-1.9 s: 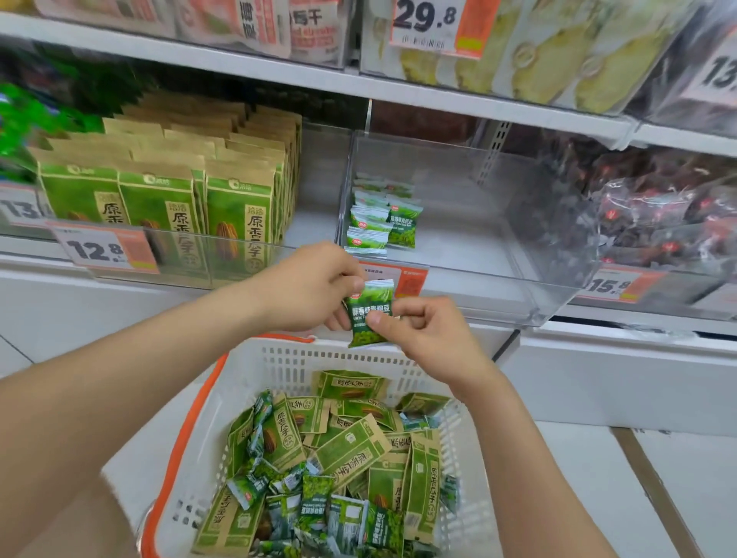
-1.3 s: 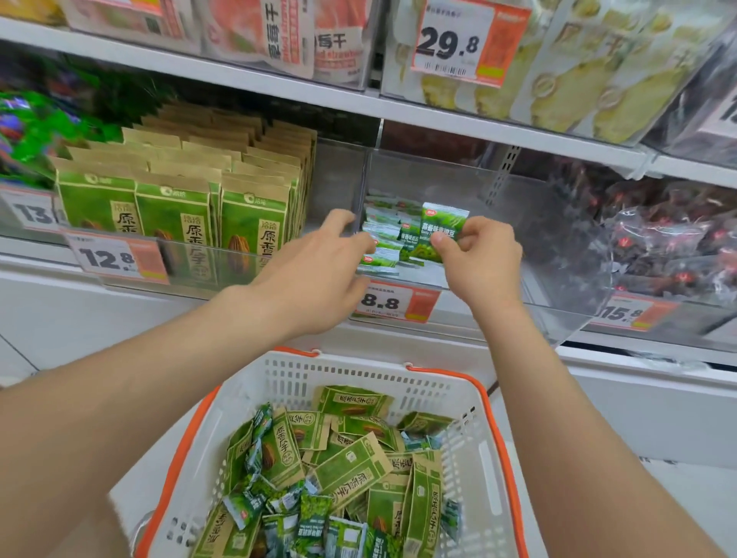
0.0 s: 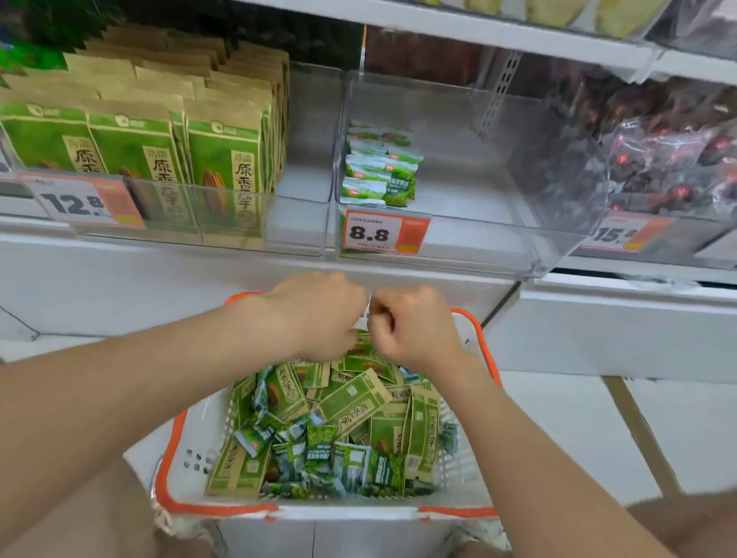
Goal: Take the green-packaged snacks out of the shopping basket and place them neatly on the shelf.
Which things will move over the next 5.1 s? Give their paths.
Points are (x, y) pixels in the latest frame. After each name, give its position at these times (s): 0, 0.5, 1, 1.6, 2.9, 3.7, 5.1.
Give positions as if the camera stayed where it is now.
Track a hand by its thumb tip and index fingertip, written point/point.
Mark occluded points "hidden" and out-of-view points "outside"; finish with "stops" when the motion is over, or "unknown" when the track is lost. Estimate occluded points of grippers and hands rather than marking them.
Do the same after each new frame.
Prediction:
small green snack packet: (289, 459) (307, 478) (329, 386) (356, 243) (396, 188) (400, 195) hidden
small green snack packet: (386, 472) (386, 472) (386, 472) (386, 472) hidden (383, 481) (438, 156)
right hand: (381, 317)/(380, 325) (324, 492)/(336, 473) (341, 373)/(343, 384) (359, 250)/(367, 261) (427, 173)/(429, 185) (389, 475)/(396, 466) (429, 169)/(441, 159)

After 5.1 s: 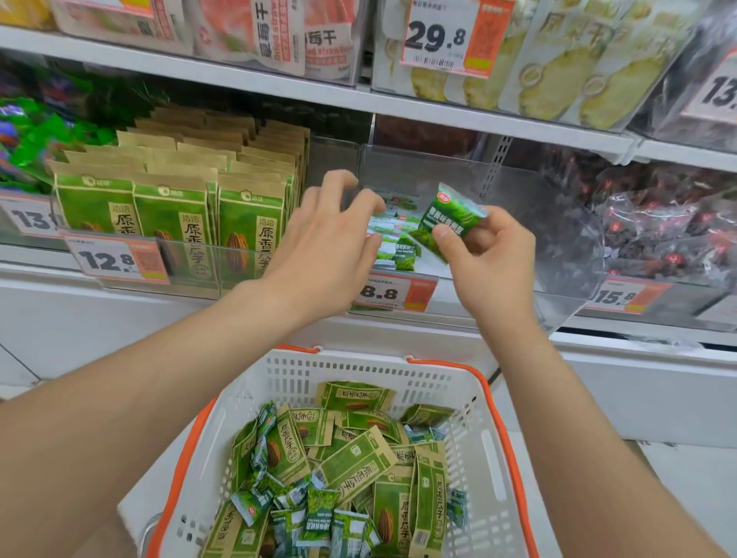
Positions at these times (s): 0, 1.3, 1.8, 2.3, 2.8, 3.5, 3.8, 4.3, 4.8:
small green snack packet: (447, 221) (407, 254) (407, 254) (407, 254) (407, 254) (407, 254) hidden hidden hidden
small green snack packet: (318, 514) (318, 514) (317, 481) (316, 449) (366, 380) (445, 227) (413, 255) stops
left hand: (377, 235)/(377, 210) (343, 424)/(325, 422) unknown
right hand: (438, 230)/(449, 221) (380, 363)/(369, 371) (325, 514)/(305, 463) (327, 435)/(327, 428) (373, 371)/(358, 367) (434, 219)/(451, 215) (415, 258)/(431, 246) (421, 240)/(446, 245) (381, 432)/(371, 440)

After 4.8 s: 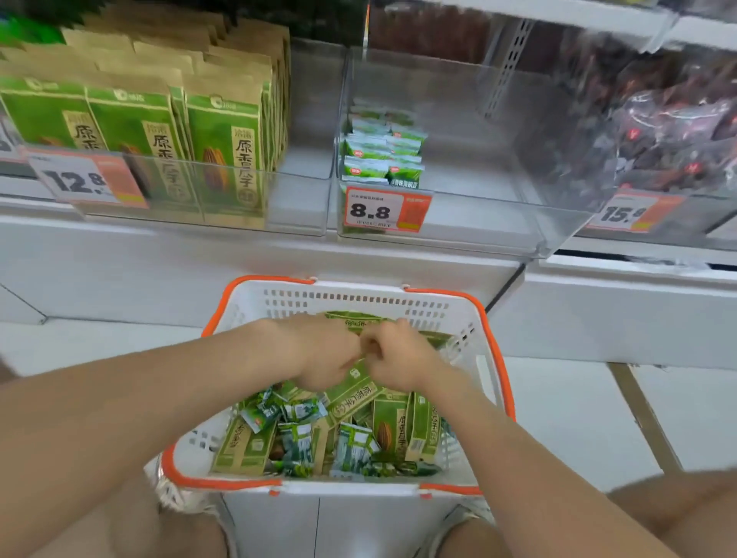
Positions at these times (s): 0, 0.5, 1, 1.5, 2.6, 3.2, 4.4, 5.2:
small green snack packet: (352, 449) (344, 456) (346, 357) (401, 176) (423, 141) (405, 177) stops
small green snack packet: (302, 410) (302, 410) (302, 410) (302, 410) (302, 410) (302, 410) (302, 410) (319, 406)
left hand: (340, 363)/(327, 375) (317, 390)/(314, 401) (335, 362)/(337, 341) (391, 213)/(390, 214) (403, 117)/(411, 98) (352, 172)/(370, 138) (318, 332)/(315, 347) (300, 404)/(305, 397)
right hand: (376, 356)/(366, 363) (359, 445)/(352, 442) (357, 340)/(353, 355) (414, 180)/(422, 195) (401, 138)/(400, 129) (406, 192)/(414, 179) (361, 306)/(358, 302) (348, 339)/(341, 341)

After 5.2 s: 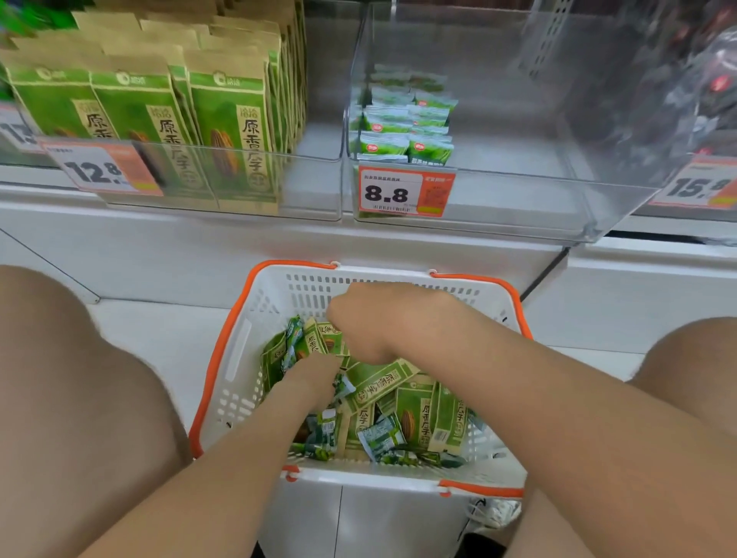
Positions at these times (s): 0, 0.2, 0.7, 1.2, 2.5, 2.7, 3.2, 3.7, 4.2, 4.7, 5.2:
small green snack packet: (342, 388) (362, 336) (404, 248) (413, 210) (423, 151) (425, 148) (431, 156) (431, 156) (431, 156) (431, 156) hidden
small green snack packet: (324, 429) (324, 429) (324, 429) (324, 429) (324, 429) (324, 429) (324, 429) (329, 432) (330, 426) (379, 326) (410, 219)
left hand: (323, 385)/(328, 378) (358, 336)/(358, 331) (387, 237)/(393, 266) (373, 203)/(389, 205) (349, 219)/(373, 149) (347, 221)/(372, 149) (350, 307)/(353, 317) (307, 429)/(335, 390) (329, 421)/(325, 409) (378, 303)/(380, 313) (384, 202)/(407, 233)
right hand: (364, 327)/(356, 330) (391, 301)/(371, 301) (394, 264)/(399, 232) (405, 222)/(404, 183) (444, 159)/(448, 155) (433, 154)/(453, 163) (374, 283)/(382, 285) (367, 367)/(365, 372) (365, 349)/(360, 353) (400, 340)/(382, 299) (396, 208)/(406, 183)

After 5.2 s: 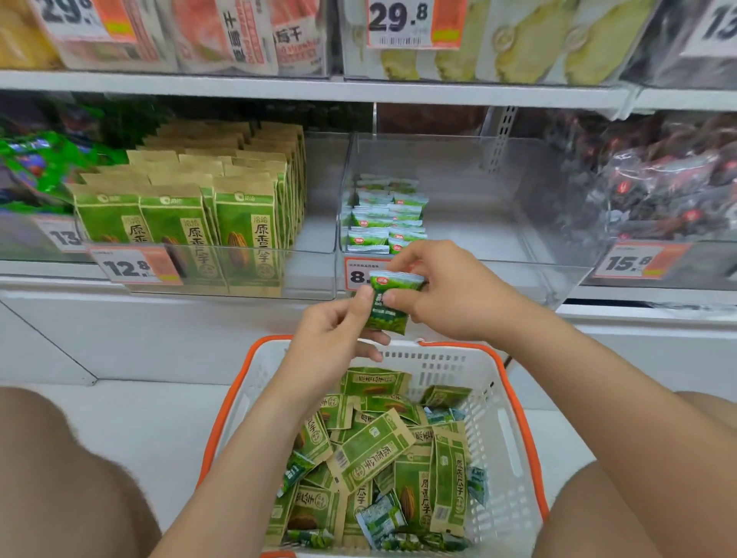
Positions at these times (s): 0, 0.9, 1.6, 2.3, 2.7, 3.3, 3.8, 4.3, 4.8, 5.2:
small green snack packet: (391, 301) (405, 240) (406, 244) (406, 248) (406, 248) (406, 248) (406, 248) hidden hidden hidden
small green snack packet: (309, 537) (309, 537) (309, 537) (309, 537) (309, 537) (322, 535) (382, 330) (397, 225) (444, 169) (447, 179)
left hand: (370, 289)/(391, 311) (353, 308)/(363, 248) (338, 322)/(345, 298) (317, 530)/(320, 526) (309, 521)/(327, 527) (347, 490)/(328, 508) (386, 324)/(378, 318) (378, 238)/(381, 219) (383, 184)/(386, 164) (371, 197)/(371, 203)
right hand: (380, 292)/(388, 271) (419, 239)/(415, 235) (394, 239)/(399, 258) (366, 447)/(365, 453) (363, 435)/(364, 438) (373, 430)/(362, 428) (391, 337)/(408, 328) (398, 250)/(416, 251) (425, 196)/(439, 196) (451, 189)/(466, 183)

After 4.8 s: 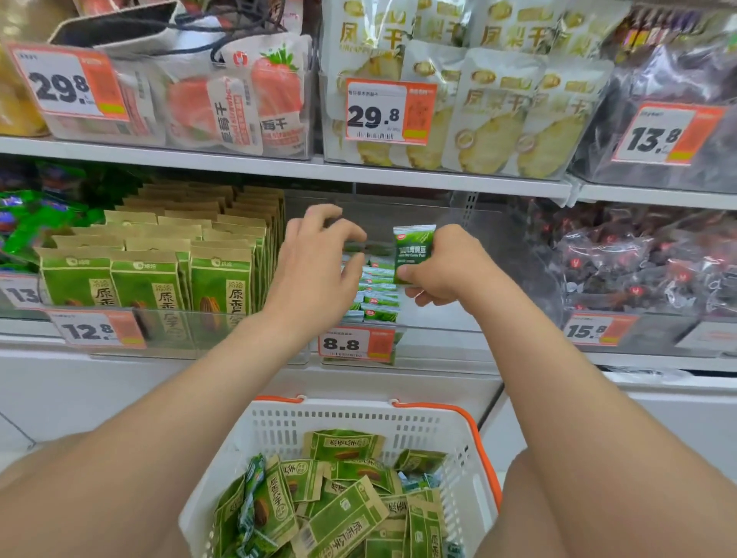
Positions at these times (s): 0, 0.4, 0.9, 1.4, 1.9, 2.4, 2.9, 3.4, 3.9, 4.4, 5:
small green snack packet: outside outside outside outside outside outside outside outside (350, 426) (359, 359) (408, 266)
left hand: (358, 259)/(361, 240) (347, 267)/(347, 270) (349, 271)/(348, 288) (352, 273)/(356, 287) (364, 290)/(365, 289) (340, 500)/(328, 498) (310, 512)/(301, 523) (302, 496)/(300, 505) (340, 429)/(333, 420) (334, 316)/(327, 338) (332, 285)/(341, 260)
right hand: (397, 268)/(411, 268) (423, 256)/(437, 250) (414, 263)/(425, 253) (421, 266)/(424, 270) (407, 258)/(405, 261) (388, 466)/(391, 469) outside outside (354, 406)/(332, 432) (365, 354)/(362, 350) (419, 264)/(426, 265)

